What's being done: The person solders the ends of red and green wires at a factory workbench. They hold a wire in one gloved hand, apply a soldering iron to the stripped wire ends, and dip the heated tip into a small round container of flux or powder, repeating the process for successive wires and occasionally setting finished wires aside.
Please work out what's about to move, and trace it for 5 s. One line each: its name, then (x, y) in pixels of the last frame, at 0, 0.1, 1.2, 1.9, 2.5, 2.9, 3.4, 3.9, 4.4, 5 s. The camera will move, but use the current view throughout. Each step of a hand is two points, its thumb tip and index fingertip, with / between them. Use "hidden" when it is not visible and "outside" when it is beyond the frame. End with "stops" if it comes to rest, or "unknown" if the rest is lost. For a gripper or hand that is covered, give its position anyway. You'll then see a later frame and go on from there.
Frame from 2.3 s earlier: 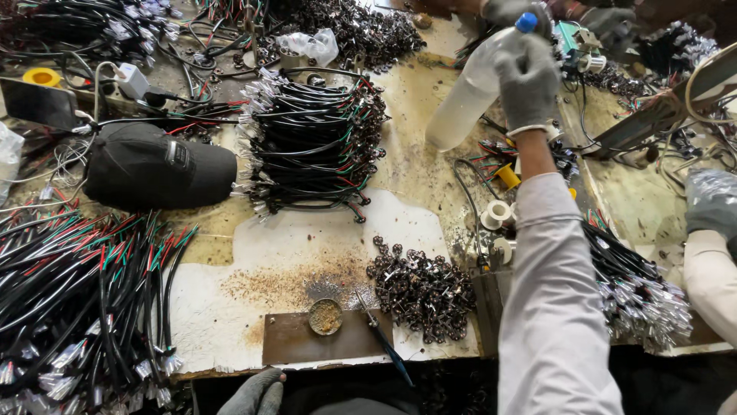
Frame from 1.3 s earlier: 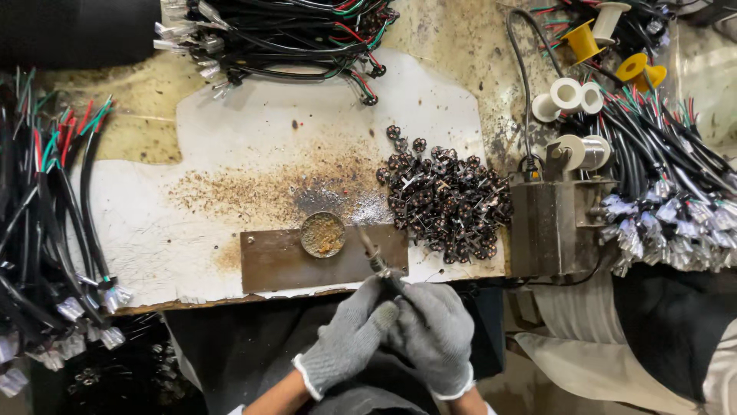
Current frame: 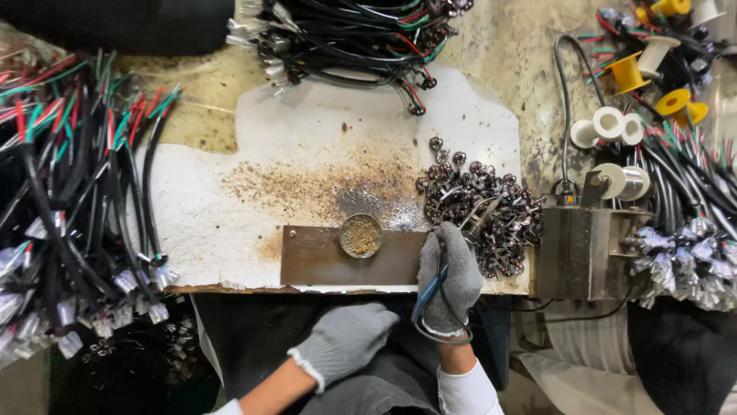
blue-handled soldering iron: (444, 267) (441, 272) (420, 292) (428, 283) (418, 298) (408, 287) (421, 298) (424, 299) (428, 288) (424, 292)
black cable with red and green wires: hidden hidden hidden hidden (360, 305) (365, 309) (350, 341) (355, 320) (327, 277) (322, 283)
left hand: (387, 333)/(394, 324) (399, 327)/(409, 320) (99, 217)/(57, 220) (302, 280)/(303, 260) (365, 316)/(369, 307) (368, 319)/(369, 314) (353, 336)/(362, 329) (365, 313)/(362, 308) (343, 266)/(338, 267) (344, 269)/(336, 275)
right hand: (431, 242)/(445, 230) (422, 246)/(431, 233) (405, 270)/(415, 244) (402, 268)/(412, 242) (393, 310)/(406, 272) (376, 311)/(388, 265) (380, 316)/(396, 273) (384, 306)/(404, 267) (398, 279)/(417, 258) (398, 275)/(413, 260)

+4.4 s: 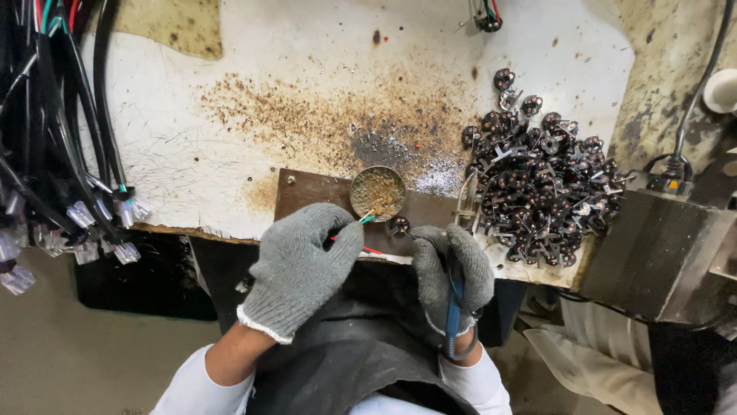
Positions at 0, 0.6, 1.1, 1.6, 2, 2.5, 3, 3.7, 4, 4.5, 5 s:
blue-handled soldering iron: (456, 263) (451, 267) (427, 257) (425, 263) (417, 270) (465, 291) (445, 312) (439, 324) (428, 323) (450, 323) (445, 315)
black cable with red and green wires: (336, 237) (329, 244) (328, 228) (338, 252) (342, 241) (342, 264) (350, 276) stops
small round black contact disc: (398, 226) (398, 226) (397, 229) (391, 232) (375, 238) stops
left hand: (357, 228)/(351, 226) (358, 233)/(348, 237) (350, 218)/(342, 223) (359, 242)/(354, 232) (362, 228)/(353, 228) (364, 253)/(357, 243) (366, 262)/(359, 255) (368, 267)/(359, 260) (371, 259)/(361, 253) (368, 269)/(359, 263) (370, 264)/(362, 260)
right hand: (423, 248)/(452, 231) (423, 245)/(446, 232) (404, 237)/(410, 218) (397, 239)/(407, 222) (377, 250)/(392, 238) (445, 289)/(452, 257) (423, 306)/(425, 288) (421, 306)/(421, 285) (409, 312)/(414, 289) (424, 304)/(426, 292) (417, 320)/(422, 289)

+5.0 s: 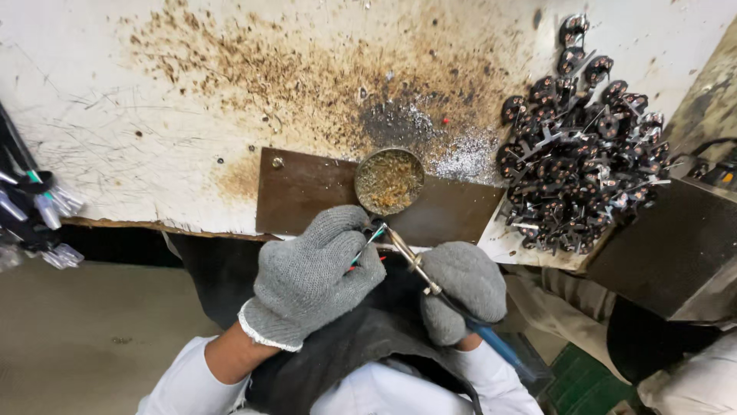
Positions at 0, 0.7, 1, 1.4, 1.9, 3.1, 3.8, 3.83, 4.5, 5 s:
blue-handled soldering iron: (451, 302) (475, 281) (471, 284) (467, 280) (529, 296) (459, 285) (488, 301) (480, 297) (453, 277) (453, 270)
black cable with red and green wires: (355, 262) (356, 256) (357, 255) (355, 255) (354, 252) (359, 250) (362, 246) (364, 245) (392, 284) (388, 273)
left hand: (372, 246)/(362, 243) (373, 246)/(363, 239) (372, 240)/(363, 234) (375, 246)/(364, 237) (374, 242)/(360, 240) (375, 244)/(359, 243) (373, 262)/(363, 241) (372, 264)/(363, 242) (383, 297)/(382, 284) (389, 297)/(384, 280)
right hand: (421, 307)/(426, 270) (438, 270)/(436, 252) (436, 274)/(432, 255) (436, 272)/(430, 252) (506, 307)/(504, 274) (458, 282)/(505, 262) (443, 283)/(465, 260) (437, 283)/(460, 263) (401, 279)/(443, 264) (410, 267)/(452, 252)

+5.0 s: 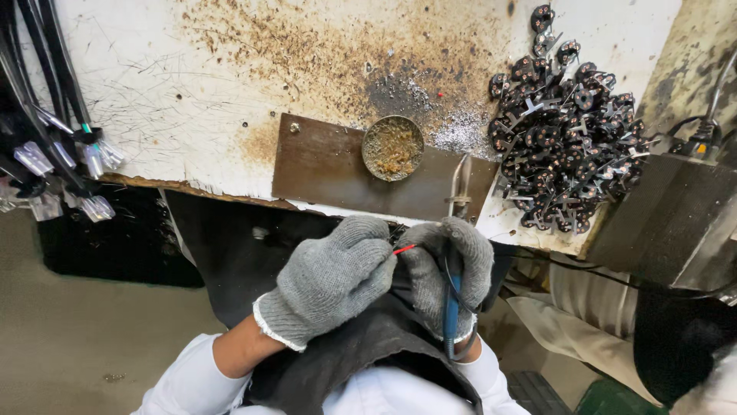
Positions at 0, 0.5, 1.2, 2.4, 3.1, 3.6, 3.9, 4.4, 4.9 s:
blue-handled soldering iron: (454, 251) (441, 229) (436, 239) (413, 237) (420, 241) (455, 283) (452, 286) (436, 280) (463, 274)
black cable with red and green wires: (391, 252) (362, 217) (363, 199) (359, 216) (362, 216) (368, 220) (373, 221) (361, 217) (364, 221)
small round black contact disc: hidden hidden (401, 214) (370, 206) (373, 205) stops
left hand: (393, 270)/(388, 252) (380, 213)/(369, 206) (381, 195)/(367, 195) (362, 221)/(354, 216) (370, 221)/(360, 216) (377, 227)/(364, 220) (373, 233)/(362, 224) (374, 224)/(362, 218) (376, 225)/(360, 219)
right hand: (412, 254)/(451, 231) (388, 216)/(414, 200) (385, 223)/(413, 217) (382, 220)/(401, 222) (391, 229)/(407, 216) (426, 274)/(430, 253) (421, 274)/(423, 254) (403, 264)/(408, 243) (427, 276)/(424, 252)

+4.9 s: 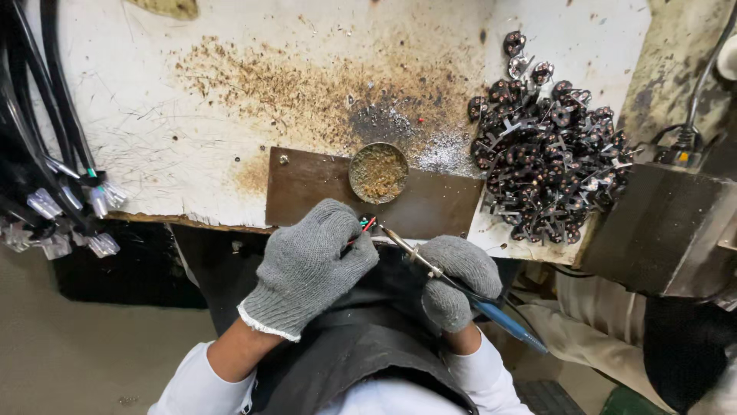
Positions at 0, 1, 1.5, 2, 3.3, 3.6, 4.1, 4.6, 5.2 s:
blue-handled soldering iron: (455, 285) (451, 282) (452, 295) (450, 276) (544, 278) (500, 263) (442, 267) (452, 286) (449, 293)
black cable with red and green wires: (355, 237) (361, 239) (364, 243) (367, 237) (370, 232) (371, 232) (364, 241) (344, 235) (334, 232)
small round black contact disc: (367, 222) (368, 223) (370, 225) (371, 221) (372, 223) (374, 221) (370, 228) (363, 219) (354, 215)
left hand: (366, 241)/(350, 236) (376, 244)/(357, 236) (375, 246)/(360, 238) (378, 241)/(362, 231) (378, 241)/(361, 234) (376, 242)/(361, 234) (371, 248)/(357, 243) (368, 234)/(344, 229) (359, 232)/(334, 228)
right hand: (419, 288)/(417, 264) (421, 280)/(420, 260) (419, 289)/(422, 263) (417, 273)/(418, 253) (500, 259)/(497, 231) (476, 252)/(478, 238) (429, 249)/(433, 226) (428, 284)/(455, 243) (431, 287)/(447, 250)

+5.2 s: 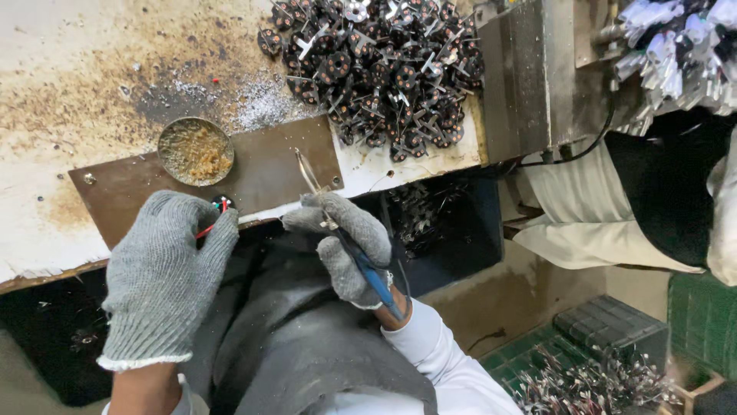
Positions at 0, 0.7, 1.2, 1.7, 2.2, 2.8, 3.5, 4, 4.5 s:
blue-handled soldering iron: (346, 240) (400, 208) (316, 218) (303, 227) (289, 225) (293, 227) (349, 230) (355, 236) (406, 190)
black cable with red and green wires: (207, 229) (238, 206) (245, 217) (242, 219) (236, 222) (236, 218) (240, 215) stops
small round black contact disc: (222, 204) (236, 199) (245, 203) (240, 202) (239, 203) (236, 198) stops
left hand: (235, 219)/(208, 226) (245, 211)/(225, 217) (255, 226)/(235, 217) (256, 225)/(233, 219) (255, 224)/(234, 217) (251, 223)/(238, 213) (252, 220)/(240, 213) (257, 216)/(242, 218) (257, 217)/(239, 223)
right hand: (325, 242)/(323, 197) (359, 196)/(346, 172) (285, 210)/(287, 201) (265, 212)/(271, 208) (260, 223)/(259, 209) (262, 219)/(260, 205) (310, 230)/(317, 214) (319, 240)/(325, 219) (356, 177)/(359, 157)

